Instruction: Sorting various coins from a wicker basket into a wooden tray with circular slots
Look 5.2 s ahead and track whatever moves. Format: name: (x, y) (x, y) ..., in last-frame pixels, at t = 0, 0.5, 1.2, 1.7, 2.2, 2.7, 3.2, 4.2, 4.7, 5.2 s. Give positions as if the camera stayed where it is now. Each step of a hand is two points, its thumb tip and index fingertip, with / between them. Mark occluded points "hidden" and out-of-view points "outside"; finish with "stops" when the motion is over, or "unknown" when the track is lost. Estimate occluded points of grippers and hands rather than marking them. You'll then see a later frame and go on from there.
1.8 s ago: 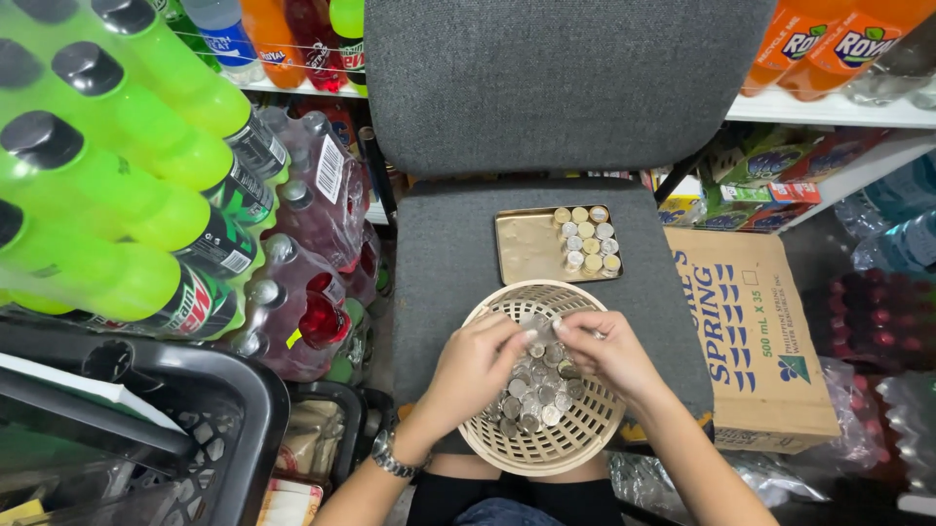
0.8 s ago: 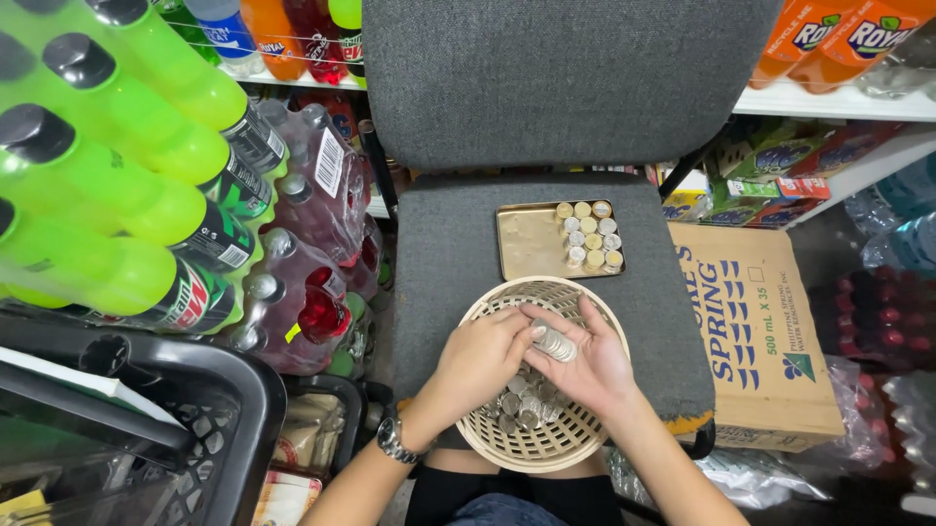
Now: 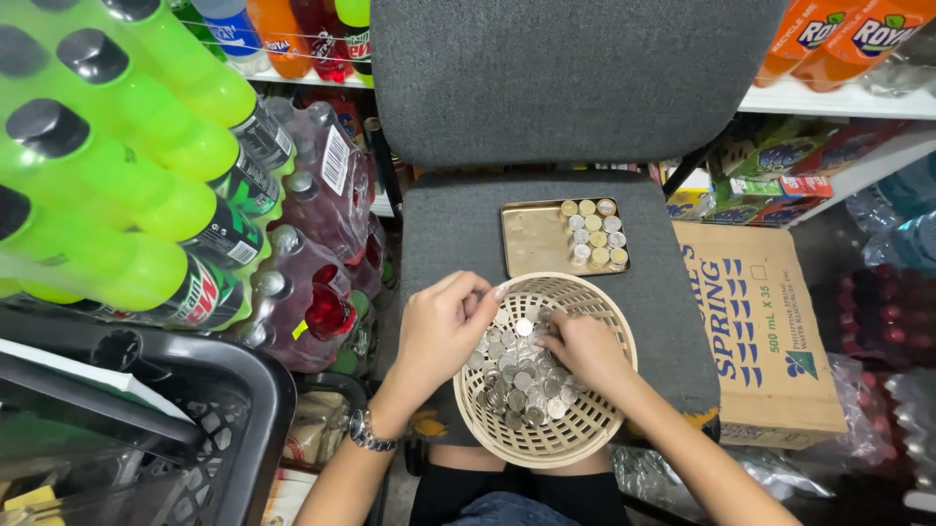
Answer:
left hand: (499, 294)/(490, 304) (501, 297)/(495, 302) (519, 291)/(515, 297) (533, 300)/(531, 291) (556, 336)/(574, 289) (557, 341)/(575, 293) (551, 334)/(570, 291) (565, 339)/(570, 292) (567, 346)/(562, 294) (564, 344)/(562, 293)
right hand: (535, 346)/(549, 338) (532, 348)/(539, 328) (545, 310)/(537, 300) (580, 301)/(540, 299) (634, 286)/(542, 294) (636, 289)/(542, 297) (637, 287)/(540, 296) (634, 291)/(542, 297) stops

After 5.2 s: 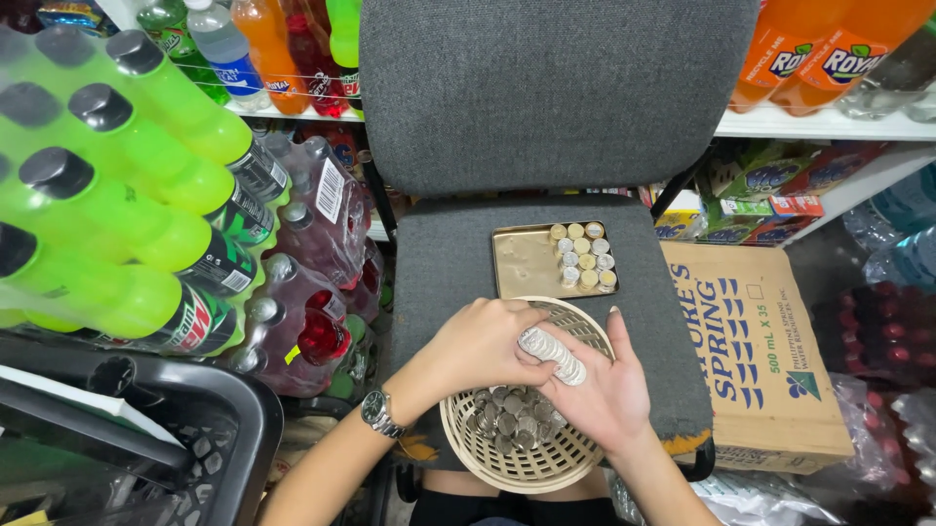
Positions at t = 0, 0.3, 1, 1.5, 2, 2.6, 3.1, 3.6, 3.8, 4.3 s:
stack of silver coins: (553, 355) (553, 355) (555, 360) (552, 281) (550, 229) (522, 243) (533, 244) (533, 251) (540, 248) (549, 243)
left hand: (547, 367)/(547, 316) (551, 367)/(546, 312) (570, 380)/(549, 333) (575, 308)/(581, 299) (542, 226)/(545, 194) (514, 228)/(518, 215) (516, 247)/(514, 229) (523, 261)/(530, 246) (529, 253)/(536, 242) (543, 256)/(549, 225)
right hand: (613, 313)/(528, 319) (611, 311)/(525, 315) (592, 322)/(530, 326) (573, 339)/(551, 319) (546, 247)/(546, 232) (529, 256)/(530, 250) (565, 209)/(557, 191) (654, 226)/(654, 206) (651, 230)/(651, 210) (648, 232)/(649, 212)

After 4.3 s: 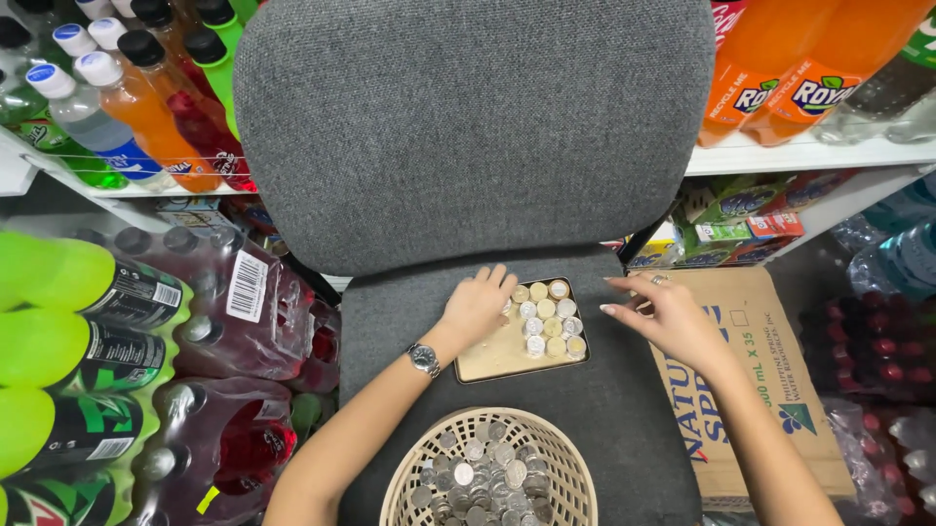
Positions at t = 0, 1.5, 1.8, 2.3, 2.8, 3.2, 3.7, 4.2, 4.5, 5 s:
left hand: (503, 321)/(506, 288) (498, 307)/(503, 286) (491, 307)/(498, 285) (492, 305)/(501, 283) (496, 312)/(493, 288) (498, 311)/(495, 289) (494, 309)/(496, 263) (397, 400)/(398, 366) (389, 486)/(391, 437) outside/(383, 486)
right hand: (609, 311)/(609, 284) (620, 337)/(621, 309) (619, 341)/(621, 313) (613, 349)/(615, 319) (620, 354)/(623, 323) (620, 356)/(621, 324) (612, 349)/(614, 320) (565, 304)/(569, 283) (553, 449)/(549, 445) (509, 460)/(516, 426)

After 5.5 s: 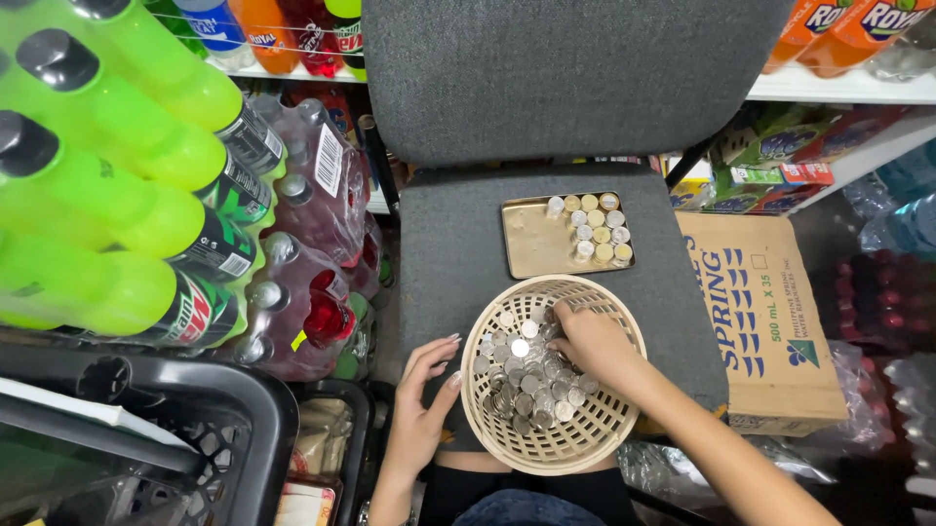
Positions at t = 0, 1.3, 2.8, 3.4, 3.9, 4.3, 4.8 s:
handful of silver coins: hidden hidden (544, 344) (555, 340) (573, 337) (563, 338) hidden
left hand: (458, 374)/(461, 343) (450, 370)/(455, 342) (540, 344)/(554, 324) (552, 325)/(561, 321) (564, 358)/(567, 359) (548, 348)/(560, 341) (449, 328)/(457, 309)
right hand: (552, 347)/(558, 316) (530, 367)/(539, 364) (541, 347)/(541, 363) (591, 291)/(525, 290) (626, 292)/(546, 279) (615, 290)/(537, 283) (580, 303)/(563, 294)

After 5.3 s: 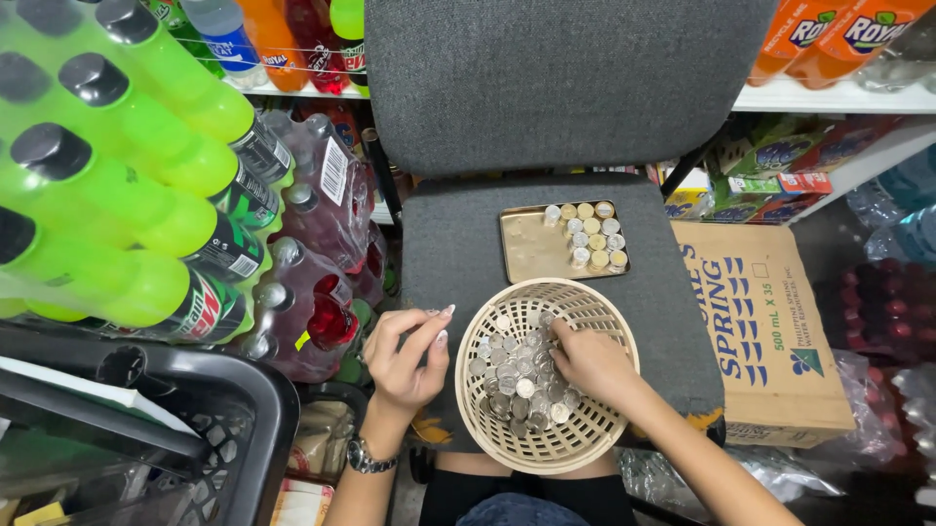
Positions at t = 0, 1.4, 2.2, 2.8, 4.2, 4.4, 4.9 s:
left hand: (439, 331)/(450, 315) (506, 346)/(510, 327) (534, 334)/(532, 320) (539, 334)/(543, 322) (516, 351)/(526, 343) stops
right hand: (555, 357)/(554, 343) (547, 353)/(545, 361) (544, 320)/(532, 329) (594, 295)/(532, 291) (565, 322)/(519, 308) (548, 350)/(519, 310) (544, 331)/(523, 309)

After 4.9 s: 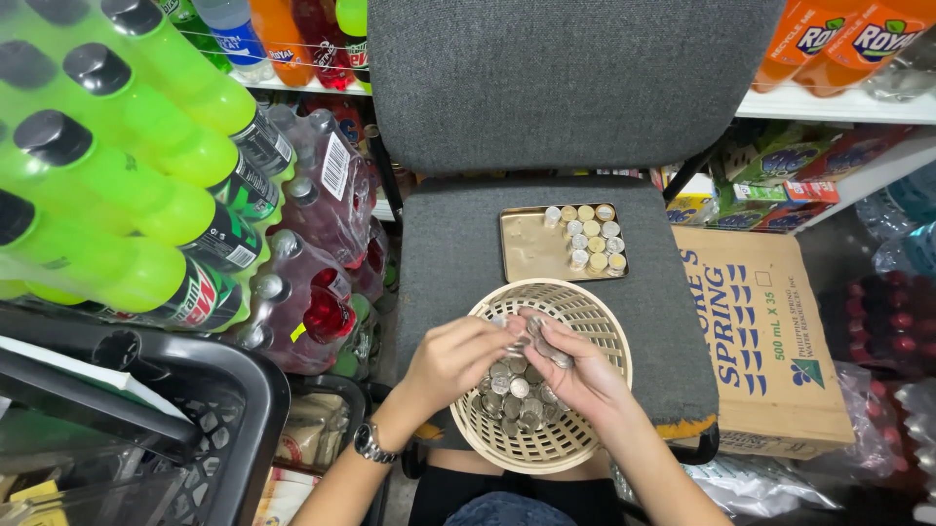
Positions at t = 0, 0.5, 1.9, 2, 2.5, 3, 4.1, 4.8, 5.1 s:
handful of silver coins: (550, 345) (553, 336) (544, 340) (549, 341) (558, 340) (584, 346) hidden hidden hidden
left hand: (508, 347)/(519, 342) (511, 335)/(519, 327) (537, 318)/(541, 319) (536, 318)/(542, 313) (550, 318)/(545, 328) (518, 313)/(525, 314) (511, 310)/(515, 291) (504, 310)/(512, 292) (500, 310)/(508, 293)
right hand: (542, 332)/(522, 310) (548, 318)/(532, 297) (572, 298)/(518, 296) (583, 298)/(524, 294) (598, 297)/(536, 290) (587, 306)/(557, 305) (537, 357)/(529, 350) (498, 391)/(506, 361) (497, 389)/(501, 379)

